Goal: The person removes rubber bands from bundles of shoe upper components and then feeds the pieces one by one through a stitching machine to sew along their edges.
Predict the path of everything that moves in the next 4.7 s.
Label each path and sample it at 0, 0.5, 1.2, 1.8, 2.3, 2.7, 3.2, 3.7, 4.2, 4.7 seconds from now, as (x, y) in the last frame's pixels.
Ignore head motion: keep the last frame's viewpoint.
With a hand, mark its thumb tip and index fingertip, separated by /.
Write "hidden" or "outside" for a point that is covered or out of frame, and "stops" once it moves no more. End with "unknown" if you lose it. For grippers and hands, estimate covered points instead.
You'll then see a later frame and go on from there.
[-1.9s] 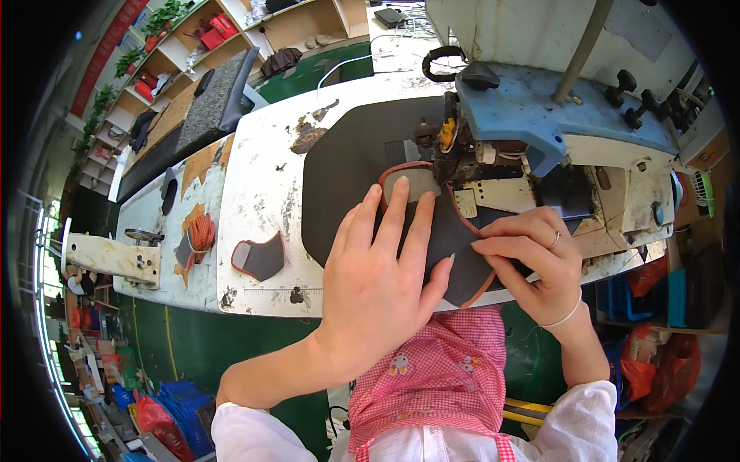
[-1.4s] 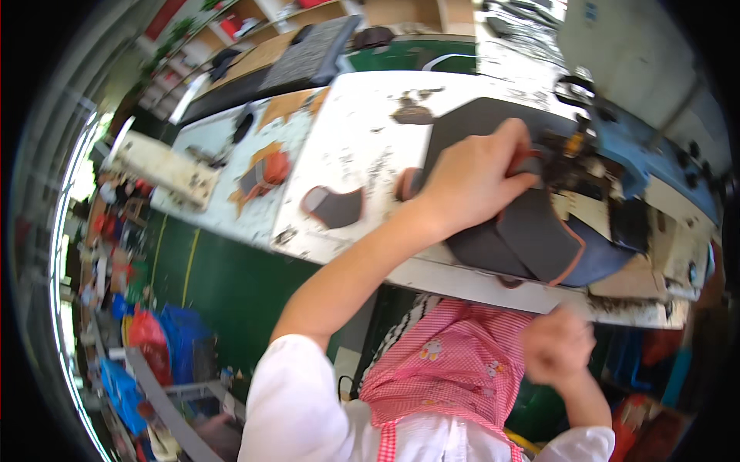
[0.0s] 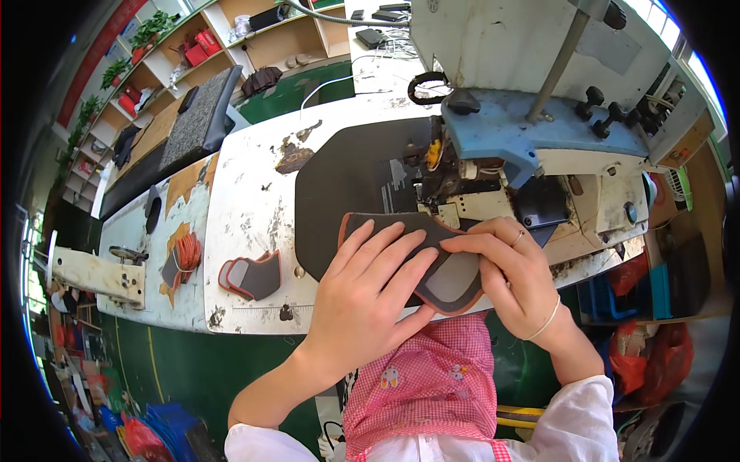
gray shoe upper piece with orange trim: (414, 254) (405, 237) (391, 223) (383, 200) (376, 183) (370, 182) (359, 208) (369, 215) (368, 234) (378, 249)
left hand: (417, 297)/(431, 256) (389, 269)/(431, 236) (376, 263)/(426, 238) (369, 245)/(406, 224) (362, 227)/(401, 207) (359, 222)/(398, 199) (365, 243)/(401, 205) (378, 225)/(395, 209) (375, 224)/(406, 206) (377, 229)/(404, 201)
right hand: (481, 265)/(459, 240) (471, 258)/(459, 240) (484, 264)/(476, 251) (486, 262)/(480, 253) (491, 262)/(481, 253) (492, 262)/(483, 253) stops

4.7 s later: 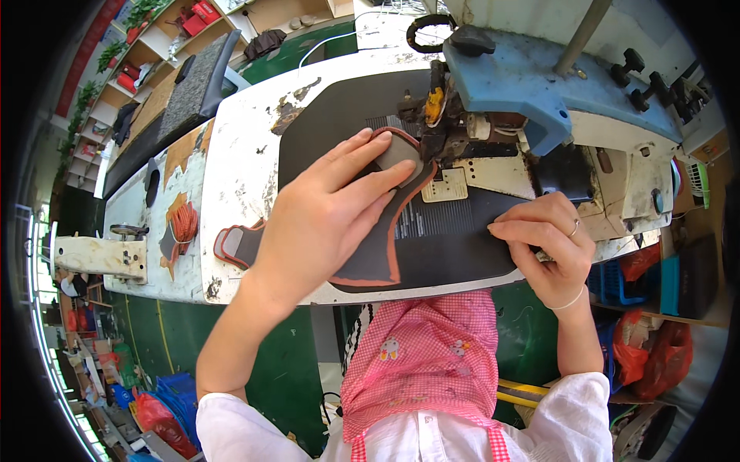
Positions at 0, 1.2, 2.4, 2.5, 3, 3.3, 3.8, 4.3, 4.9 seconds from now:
gray shoe upper piece with orange trim: (372, 219) (342, 183) (251, 241) stops
gray shoe upper piece with orange trim: hidden hidden (414, 226) (416, 223) (399, 204) (395, 200) (380, 176) (375, 151) (361, 143)
left hand: (374, 195)/(404, 165) (312, 143)/(288, 135) (419, 280)/(436, 240) (409, 276)/(430, 237) (390, 238)/(438, 207) (387, 235)/(434, 203) (376, 226)/(419, 204) (365, 200)/(406, 177) (357, 190)/(397, 162)
right hand: (508, 241)/(499, 226) (434, 292)/(425, 276) (488, 265)/(473, 231) (491, 276)/(475, 237) (480, 228)/(468, 206) (485, 227)/(468, 208) (499, 240)/(483, 231) (502, 240)/(486, 229) (506, 242)/(493, 233)

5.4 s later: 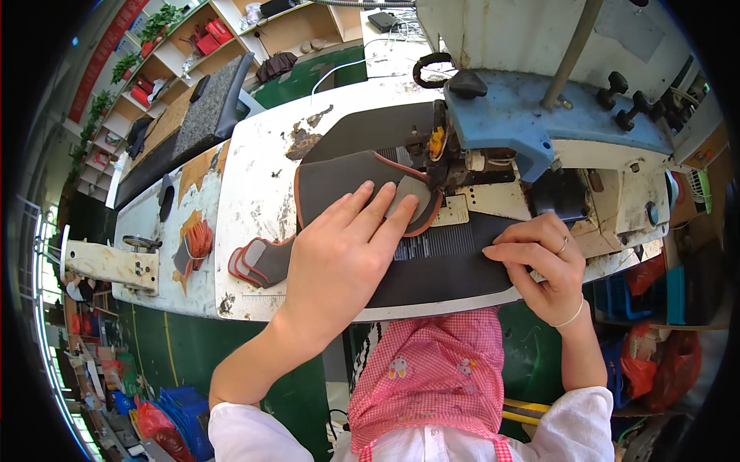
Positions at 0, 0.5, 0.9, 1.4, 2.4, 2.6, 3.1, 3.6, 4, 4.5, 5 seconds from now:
gray shoe upper piece with orange trim: (361, 194) (369, 202) (368, 221) (383, 236) (412, 235) (257, 226) (259, 260) stops
gray shoe upper piece with orange trim: hidden hidden hidden hidden hidden hidden (453, 264) (424, 299) (440, 283) (410, 248) (407, 229)
left hand: (374, 234)/(406, 197) (382, 218)/(416, 204) (385, 217)/(421, 198) (389, 227)/(417, 193) (403, 187)/(376, 173) (246, 212)/(236, 211) (421, 256)/(413, 226) (390, 301)/(396, 285) (394, 295)/(409, 280) (439, 309)/(450, 261) (393, 268)/(438, 234)
right hand: (509, 261)/(495, 251) (510, 261)/(495, 251) (512, 260)/(498, 250) (510, 262)/(496, 252) (435, 370)/(418, 370) (448, 284)/(445, 271) (469, 252)/(474, 232) (452, 298)/(455, 283) (469, 270)/(470, 260) (470, 245)/(469, 234) (458, 221)/(459, 212)

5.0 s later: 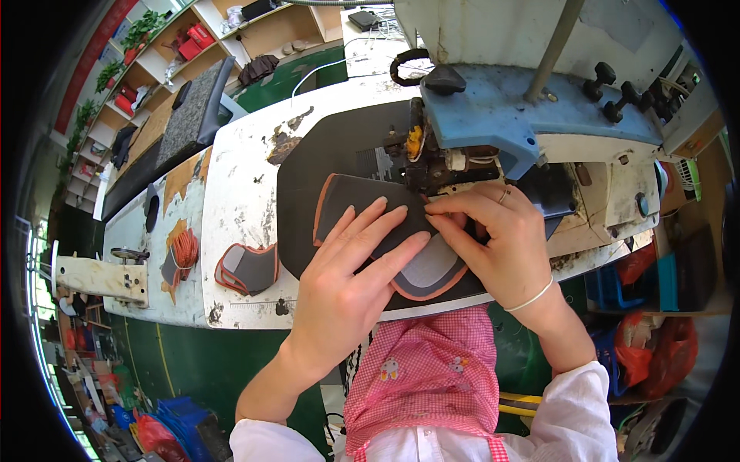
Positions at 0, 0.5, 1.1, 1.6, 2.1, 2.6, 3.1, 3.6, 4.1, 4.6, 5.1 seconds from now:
gray shoe upper piece with orange trim: (391, 231) (388, 220) (374, 196) (365, 179) (357, 174) (341, 205) (351, 223) (352, 227) (377, 247) (421, 251) (265, 222)
left hand: (379, 271)/(423, 234) (376, 263)/(424, 237) (361, 239)/(401, 219) (357, 221)/(393, 199) (349, 213)/(384, 187) (360, 239)/(389, 199) (364, 228)/(397, 216) (363, 221)/(400, 199) (379, 247)/(401, 201) (396, 243)/(388, 175) (244, 205)/(230, 203)
right hand: (443, 220)/(444, 211) (475, 241)/(476, 229) (475, 248)/(478, 238) (477, 247)/(479, 237) (476, 248)/(479, 238) (476, 247)/(479, 237) (479, 249)/(480, 241) (483, 244)/(482, 237) (482, 245)/(482, 238) (483, 251)/(486, 244) (430, 285)/(434, 271)

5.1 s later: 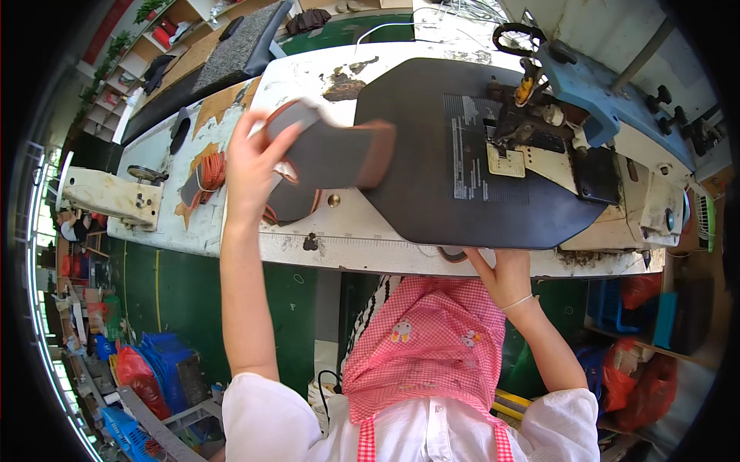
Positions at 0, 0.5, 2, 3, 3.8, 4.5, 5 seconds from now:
gray shoe upper piece with orange trim: (321, 148) (286, 191) stops
gray shoe upper piece with orange trim: (453, 252) (451, 256) (457, 174) (446, 134) (433, 118) (422, 143) (429, 159)
left hand: (299, 128)/(284, 123) (436, 229)/(430, 208) (464, 247)/(500, 194) (434, 202)/(473, 166) (432, 184)/(467, 141) (433, 188)/(466, 147) (428, 151)/(474, 143)
right hand: (464, 251)/(471, 238) (458, 240)/(468, 221) (513, 189)/(520, 182) (524, 216)/(531, 209) stops

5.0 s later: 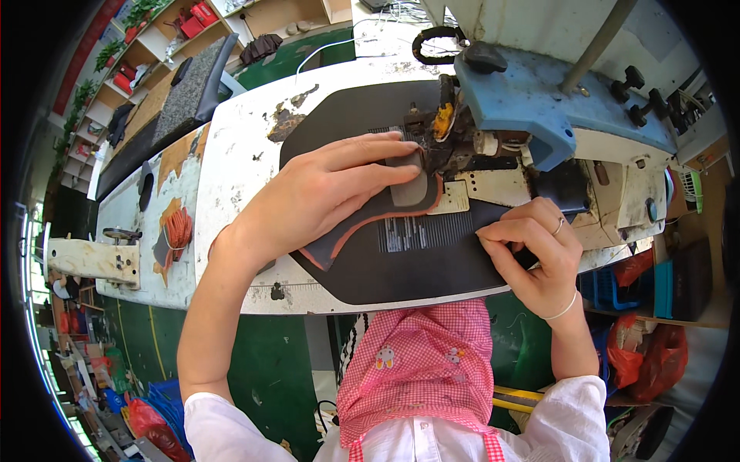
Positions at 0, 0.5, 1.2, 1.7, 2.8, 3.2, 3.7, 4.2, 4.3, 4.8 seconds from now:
gray shoe upper piece with orange trim: (364, 202) (366, 212) (427, 236) (434, 229) (243, 249) stops
gray shoe upper piece with orange trim: hidden hidden hidden hidden (398, 269) (401, 237) (400, 214) (391, 197) (388, 187) (377, 160)
left hand: (365, 189)/(413, 173) (365, 193)/(410, 167) (420, 243)/(410, 178) (403, 173)/(369, 145) (396, 315)/(402, 283) (411, 283)/(439, 235) (391, 248)/(435, 214) (377, 241)/(430, 220) (374, 232)/(423, 212) (363, 205)/(407, 185)
right hand: (487, 240)/(492, 233) (486, 240)/(492, 233) (487, 239)/(492, 232) (431, 332)/(428, 322) (452, 288)/(457, 276) (464, 226)/(473, 226) (462, 215)/(458, 198) (487, 232)/(483, 217) stops

